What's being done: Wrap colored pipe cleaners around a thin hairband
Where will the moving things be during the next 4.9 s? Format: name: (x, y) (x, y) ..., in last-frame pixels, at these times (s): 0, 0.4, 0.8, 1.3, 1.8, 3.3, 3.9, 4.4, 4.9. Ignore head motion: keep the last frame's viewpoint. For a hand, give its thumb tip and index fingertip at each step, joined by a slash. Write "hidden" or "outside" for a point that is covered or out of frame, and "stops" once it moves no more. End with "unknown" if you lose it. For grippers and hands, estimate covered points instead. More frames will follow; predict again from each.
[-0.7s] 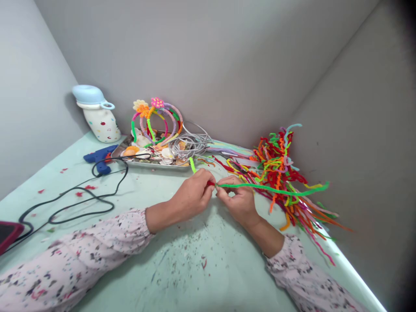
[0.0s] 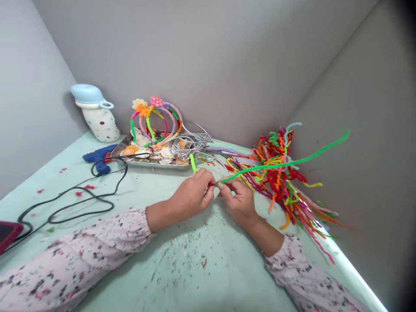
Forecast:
green pipe cleaner: (283, 166) (252, 154) (228, 157) (238, 145) (215, 159) (219, 163) (218, 164) (220, 164) (225, 163)

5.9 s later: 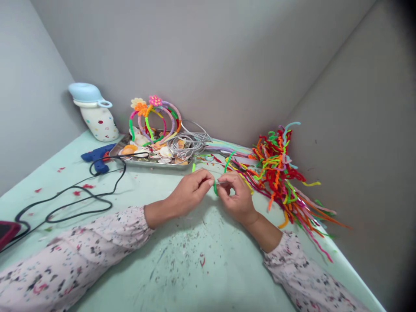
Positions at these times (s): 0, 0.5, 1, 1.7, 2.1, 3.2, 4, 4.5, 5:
green pipe cleaner: (226, 166) (225, 169) (226, 170) (222, 200) (223, 200) (225, 199) (243, 166) (247, 185) (243, 172)
right hand: (219, 186)/(219, 183) (217, 187)/(216, 183) (217, 186)/(217, 185) (217, 186)/(217, 186) (217, 187)/(216, 187) (216, 188)/(217, 178) (228, 178)/(225, 179) (218, 183)/(214, 185) (216, 181)/(218, 192)

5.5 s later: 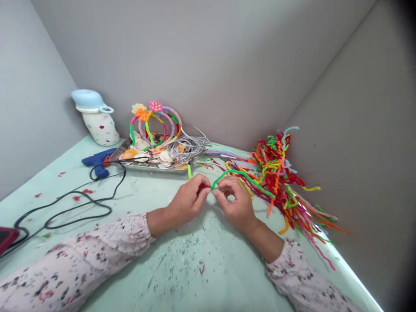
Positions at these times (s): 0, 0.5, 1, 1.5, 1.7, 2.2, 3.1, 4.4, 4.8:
green pipe cleaner: (243, 173) (242, 172) (242, 177) (242, 177) (242, 178) (242, 178) (226, 168) stops

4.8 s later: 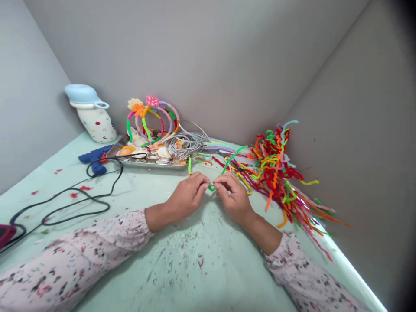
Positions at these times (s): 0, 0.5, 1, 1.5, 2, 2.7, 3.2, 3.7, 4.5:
green pipe cleaner: (227, 163) (226, 164) (227, 166) (224, 164) (222, 172) (244, 194) (222, 217) (238, 235) (262, 206)
thin hairband partly wrapped in lime and red: (210, 184) (210, 184) (210, 182) (208, 179) (201, 173) (212, 178) (211, 175) (210, 180) (210, 183)
left hand: (209, 184)/(210, 189) (208, 185)/(212, 188) (209, 185)/(212, 189) (206, 180)/(208, 182) (204, 174)/(204, 176) (208, 181)/(210, 182) (205, 178)/(208, 179) (209, 184)/(209, 184) (208, 185)/(209, 186)
right hand: (217, 185)/(214, 185) (217, 184)/(215, 185) (218, 183)/(215, 182) (217, 184)/(212, 181) (208, 194)/(203, 191) (219, 190)/(214, 186) (220, 186)/(217, 180) (215, 186)/(212, 182) (214, 186)/(213, 184)

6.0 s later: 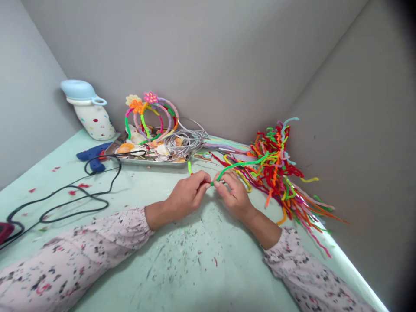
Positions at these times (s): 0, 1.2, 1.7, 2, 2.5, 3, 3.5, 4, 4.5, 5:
green pipe cleaner: (240, 165) (224, 162) (218, 157) (218, 157) (211, 163) (217, 166) (219, 167) (222, 167) stops

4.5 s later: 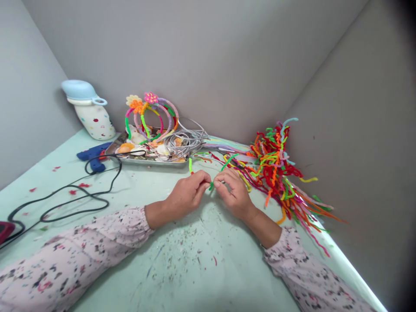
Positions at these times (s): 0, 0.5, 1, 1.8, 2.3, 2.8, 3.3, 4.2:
green pipe cleaner: (224, 167) (223, 167) (213, 194) (215, 195) (215, 197) (217, 197) (221, 198) (224, 197)
right hand: (216, 183)/(214, 187) (215, 182)/(214, 187) (216, 181)/(214, 189) (217, 184)/(214, 179) (212, 184)/(212, 182) (213, 185)/(213, 184) (211, 187)/(214, 187) (211, 186)/(214, 188)

